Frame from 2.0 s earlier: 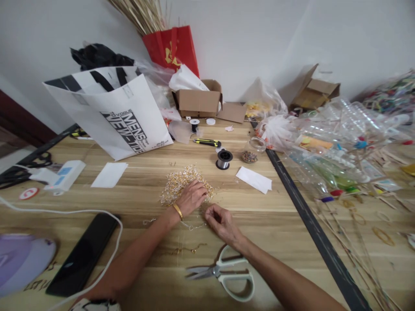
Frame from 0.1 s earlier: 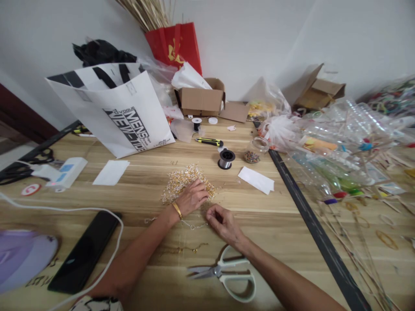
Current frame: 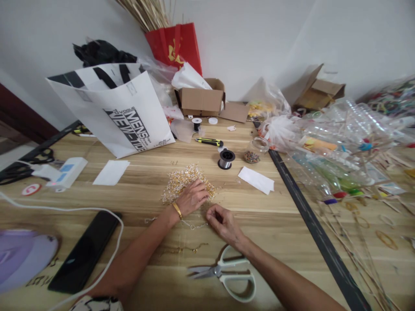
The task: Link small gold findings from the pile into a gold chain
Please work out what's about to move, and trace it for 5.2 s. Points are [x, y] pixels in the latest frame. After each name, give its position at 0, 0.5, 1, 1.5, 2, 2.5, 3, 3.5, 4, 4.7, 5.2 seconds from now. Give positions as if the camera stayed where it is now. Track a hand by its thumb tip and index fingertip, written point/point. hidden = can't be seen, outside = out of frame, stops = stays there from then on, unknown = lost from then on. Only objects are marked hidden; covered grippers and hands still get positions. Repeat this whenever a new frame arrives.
small gold finding: hidden hidden [204, 193] [206, 193] [204, 203] [203, 207] [204, 209] stops
left hand: [210, 198]/[209, 200] [209, 197]/[208, 200] [204, 195]/[205, 198] [206, 195]/[206, 195] [204, 204]/[203, 202] [204, 209]/[203, 208] [205, 211]/[205, 210] stops

